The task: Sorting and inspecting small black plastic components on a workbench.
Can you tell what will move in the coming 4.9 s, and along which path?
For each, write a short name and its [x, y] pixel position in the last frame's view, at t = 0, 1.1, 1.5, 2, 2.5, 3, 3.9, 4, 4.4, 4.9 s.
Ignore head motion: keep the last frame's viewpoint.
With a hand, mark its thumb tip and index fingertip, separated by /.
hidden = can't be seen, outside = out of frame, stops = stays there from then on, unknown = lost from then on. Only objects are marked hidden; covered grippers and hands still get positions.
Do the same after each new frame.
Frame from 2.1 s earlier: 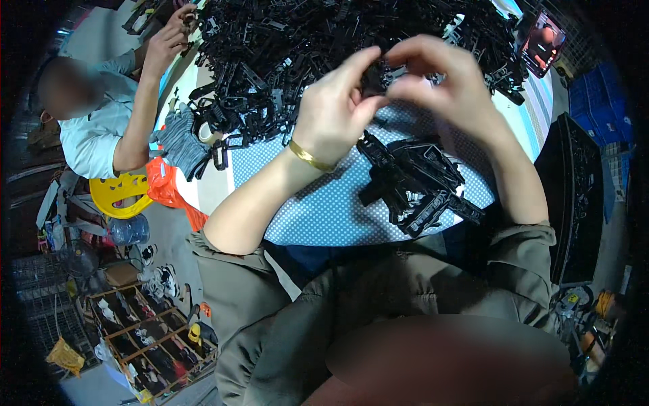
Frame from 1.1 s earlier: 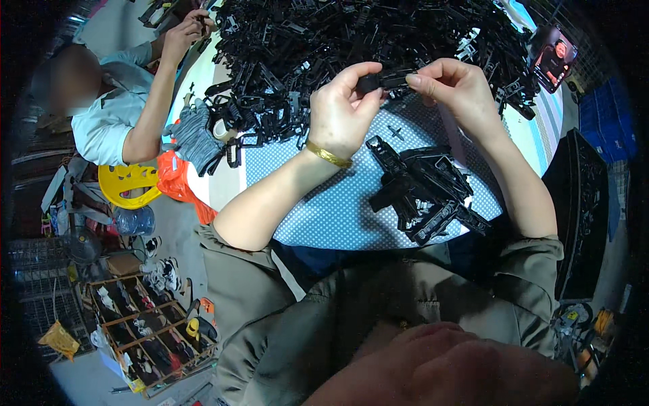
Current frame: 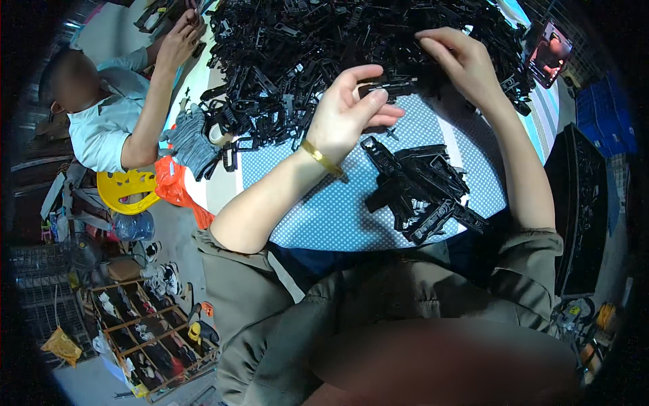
black plastic clip assembly: [387, 88] [385, 87] [388, 86] [425, 174] [427, 176] [427, 176] hidden hidden hidden hidden
black plastic clip assembly: hidden hidden hidden hidden [388, 96] [390, 84] [388, 87] [388, 83] [388, 91] [374, 81]
left hand: [383, 92]/[378, 73] [383, 94]/[378, 72] [382, 89]/[381, 55] [430, 183]/[443, 160] [392, 104]/[390, 68] [371, 82]/[374, 68] [382, 95]/[377, 70] [380, 93]/[379, 66] [384, 93]/[383, 71] [357, 77]/[366, 65]
right hand: [427, 44]/[422, 35] [398, 83]/[403, 73] [410, 98]/[394, 76] [431, 85]/[433, 57] [409, 97]/[401, 87] [430, 64]/[427, 47] [397, 97]/[403, 74] [406, 91]/[416, 69] [457, 18]/[457, 14] [391, 61]/[388, 56]

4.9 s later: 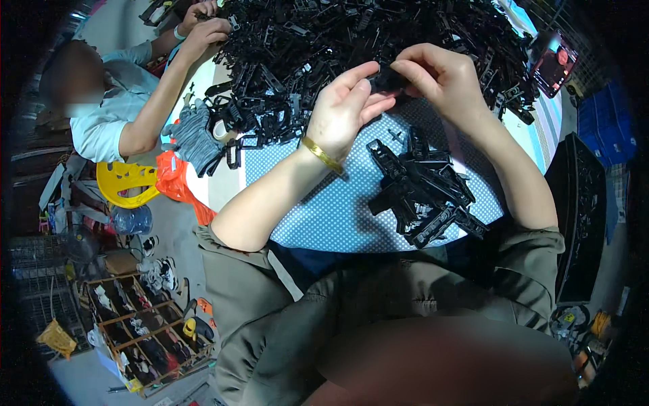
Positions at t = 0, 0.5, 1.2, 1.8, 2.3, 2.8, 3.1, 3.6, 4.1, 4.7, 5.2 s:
black plastic clip assembly: [383, 85] [380, 79] [377, 76] [385, 82] [427, 162] [427, 162] [427, 162] hidden hidden hidden hidden
left hand: [366, 80]/[374, 68] [363, 82]/[364, 61] [375, 83]/[360, 55] [381, 92]/[376, 50] [412, 136]/[425, 111] [397, 109]/[383, 64] [386, 103]/[376, 55] [378, 116]/[377, 62] [376, 101]/[378, 73] [367, 83]/[378, 80] [371, 98]/[385, 83]
right hand: [400, 65]/[397, 61] [399, 61]/[400, 64] [393, 66]/[396, 55] [409, 81]/[394, 64] [469, 60]/[464, 48] [399, 84]/[388, 73] [385, 100]/[376, 80] [385, 123]/[374, 111] [393, 93]/[382, 76] [397, 107]/[374, 90] [403, 109]/[380, 96]

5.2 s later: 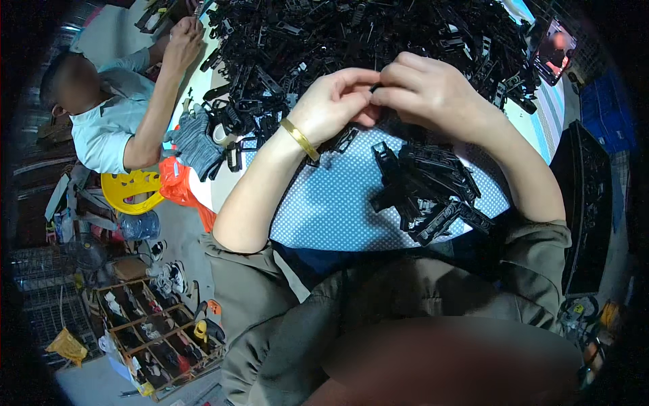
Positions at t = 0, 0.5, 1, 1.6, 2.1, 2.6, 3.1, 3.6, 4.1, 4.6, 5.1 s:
black plastic clip piece: [373, 91] [389, 103] hidden hidden hidden hidden hidden hidden hidden hidden hidden
black plastic clip assembly: hidden hidden hidden hidden [368, 68] [368, 68] [371, 75] [337, 46] [353, 60] [375, 78] [371, 78]
black plastic slotted frame: hidden [405, 32] [390, 47] [391, 51] [392, 60] [383, 64] [377, 71] hidden hidden hidden hidden
left hand: [368, 94]/[381, 78] [393, 116]/[378, 100] [364, 101]/[367, 93] [367, 111]/[368, 99] [353, 66]/[359, 61] [358, 73]/[357, 56] [367, 79]/[361, 58] [308, 49]/[323, 41] [323, 54]/[338, 50] [353, 70]/[362, 63] [364, 79]/[357, 60]
right hand: [401, 104]/[376, 91] [416, 33]/[416, 38] [408, 46]/[405, 49] [406, 45]/[398, 48] [397, 66]/[398, 62] [400, 59]/[401, 61] [389, 76]/[403, 77] [389, 99]/[381, 80] [396, 114]/[388, 99] [397, 88]/[383, 64] [400, 96]/[380, 72]

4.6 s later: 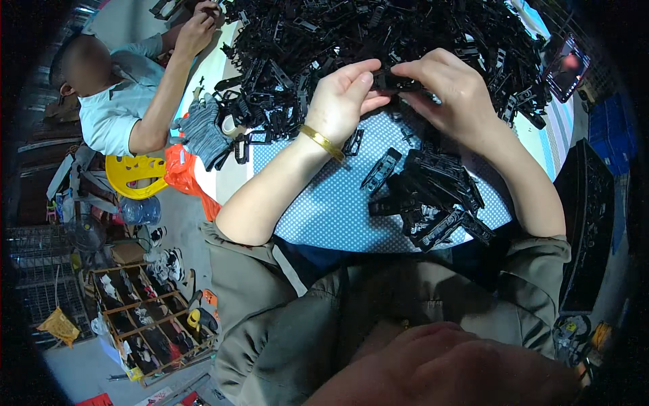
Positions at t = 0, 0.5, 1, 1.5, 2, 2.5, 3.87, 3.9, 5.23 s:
black plastic clip assembly: [389, 81] [385, 81] [391, 75] [419, 144] [493, 199] stops
black plastic clip assembly: hidden hidden hidden hidden hidden hidden [387, 71] [385, 72] [388, 84]
left hand: [368, 72]/[377, 65] [378, 82]/[372, 62] [386, 81]/[385, 52] [432, 162]/[451, 136] [391, 49]/[378, 37] [353, 15]/[347, 7] [370, 73]/[373, 58] [369, 74]/[372, 59] [380, 81]/[380, 65]
right hand: [411, 93]/[398, 68] [413, 101]/[396, 76] [410, 84]/[402, 69] [437, 113]/[423, 97] [435, 57]/[436, 46] [442, 39]/[440, 30] [410, 74]/[412, 74] [410, 74]/[413, 74] [426, 45]/[438, 44]

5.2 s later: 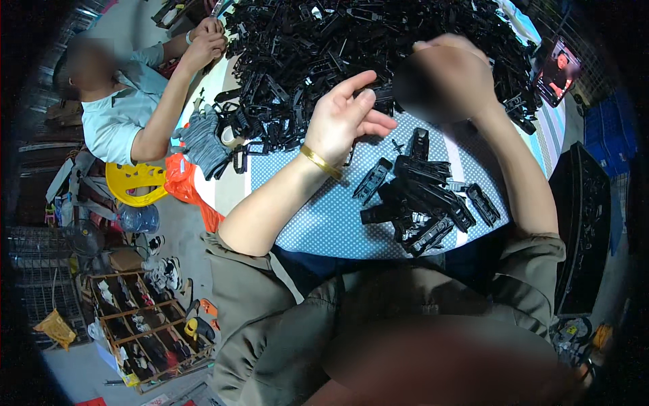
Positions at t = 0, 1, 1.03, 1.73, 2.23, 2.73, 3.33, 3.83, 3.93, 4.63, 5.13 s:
black plastic clip assembly: [379, 96] [398, 95] [397, 96] [379, 95] [385, 93] [382, 102] [436, 140] stops
black plastic clip assembly: hidden hidden hidden hidden hidden hidden hidden [386, 81] [380, 86] [368, 84] [371, 83]
left hand: [371, 93]/[372, 78] [367, 93]/[379, 85] [366, 92]/[380, 84] [373, 97]/[370, 66] [376, 96]/[374, 65] [384, 112]/[381, 76] [403, 151]/[405, 144] [366, 82]/[376, 74] [358, 80]/[372, 73] [369, 95]/[371, 74] [365, 94]/[365, 67]
right hand: [415, 57]/[427, 56] [404, 107]/[391, 81] [403, 107]/[391, 82] [396, 103]/[383, 84] [456, 37]/[429, 36] [407, 103]/[397, 92] [444, 55]/[444, 38] [417, 71]/[410, 58] [404, 82]/[396, 68] [401, 84]/[398, 68] [406, 80]/[403, 60]

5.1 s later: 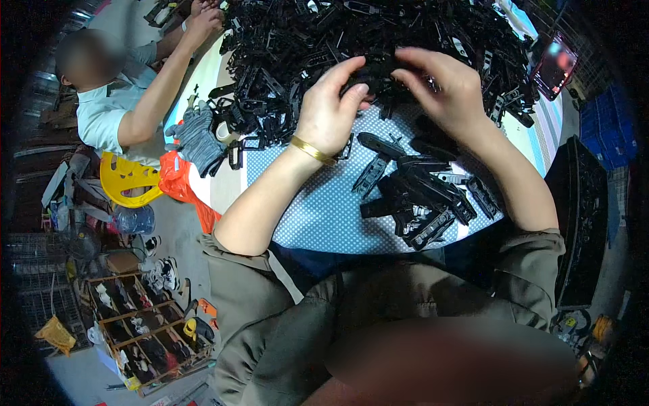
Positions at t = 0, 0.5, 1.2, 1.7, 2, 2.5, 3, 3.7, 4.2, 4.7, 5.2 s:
black plastic clip assembly: [369, 75] [352, 60] [368, 90] [368, 87] [373, 90] [371, 94] [371, 80] [377, 85] [387, 88] [377, 85] [430, 177]
left hand: [363, 86]/[362, 59] [339, 66]/[346, 58] [376, 96]/[379, 85] [350, 76]/[370, 76] [360, 81]/[375, 78] [359, 75]/[381, 70] [346, 70]/[360, 68] [362, 86]/[368, 70] [373, 96]/[372, 72] [373, 89]/[369, 52] [422, 188]/[440, 167]
right hand: [405, 71]/[402, 52] [401, 97]/[387, 78] [393, 93]/[388, 83] [404, 90]/[394, 80] [401, 96]/[392, 86] [395, 103]/[383, 93] [417, 116]/[411, 99] [397, 84]/[387, 77] [393, 95]/[406, 76] [397, 99]/[387, 78] [415, 85]/[425, 79]

